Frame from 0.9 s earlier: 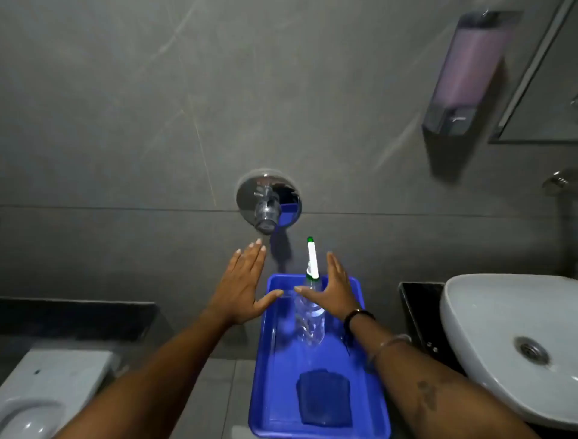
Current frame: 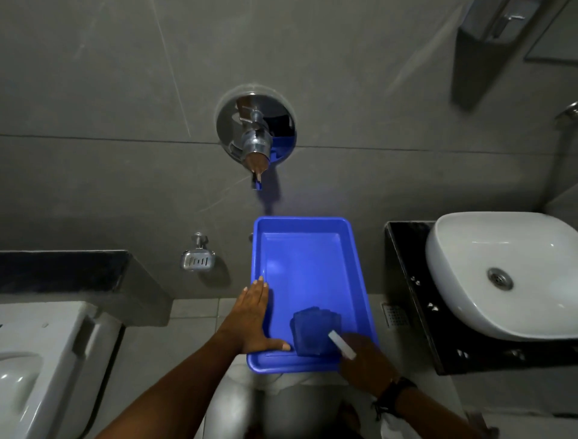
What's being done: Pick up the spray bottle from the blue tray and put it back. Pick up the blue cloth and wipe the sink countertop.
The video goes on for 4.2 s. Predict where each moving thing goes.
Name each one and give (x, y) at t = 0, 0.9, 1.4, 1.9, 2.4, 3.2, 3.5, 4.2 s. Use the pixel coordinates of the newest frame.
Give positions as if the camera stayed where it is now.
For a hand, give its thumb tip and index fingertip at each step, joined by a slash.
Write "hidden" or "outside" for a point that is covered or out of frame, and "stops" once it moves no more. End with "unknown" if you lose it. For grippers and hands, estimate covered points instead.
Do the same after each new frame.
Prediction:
clear spray bottle with white and green trigger: (345, 348) (342, 349) (343, 274) (299, 247) stops
blue cloth: (315, 330) (315, 330) (315, 330) (315, 330) (316, 331) (401, 306) (469, 355) (437, 318)
left hand: (290, 344)/(266, 281) (293, 348)/(266, 281) (291, 303)/(262, 253) (294, 296)/(271, 270) (308, 328)/(293, 329) (404, 323)/(395, 308) (501, 405)/(473, 350) (486, 372)/(442, 307)
right hand: (338, 361)/(334, 346) (338, 358)/(346, 355) (334, 212)/(327, 200) (297, 207)/(297, 196) (323, 332)/(339, 323) (472, 315)/(473, 317) (570, 311)/(565, 311) (529, 301)/(527, 298)

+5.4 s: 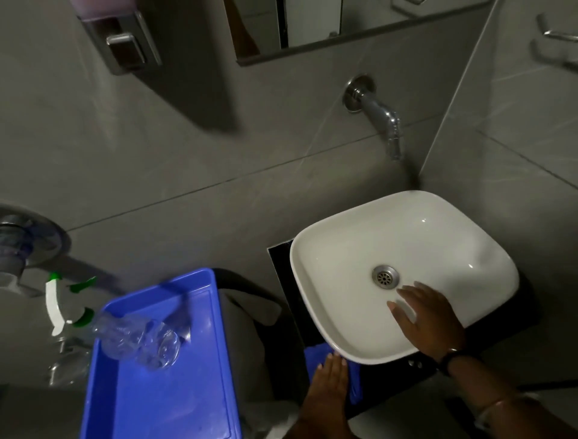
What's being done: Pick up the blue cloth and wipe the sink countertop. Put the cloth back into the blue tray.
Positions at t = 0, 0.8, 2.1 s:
blue cloth: (331, 369) (373, 392) outside
left hand: (324, 366)/(319, 341) (389, 315)/(341, 278) (279, 387)/(267, 367)
right hand: (392, 305)/(401, 297) (363, 427)/(367, 384) (318, 417)/(309, 411)

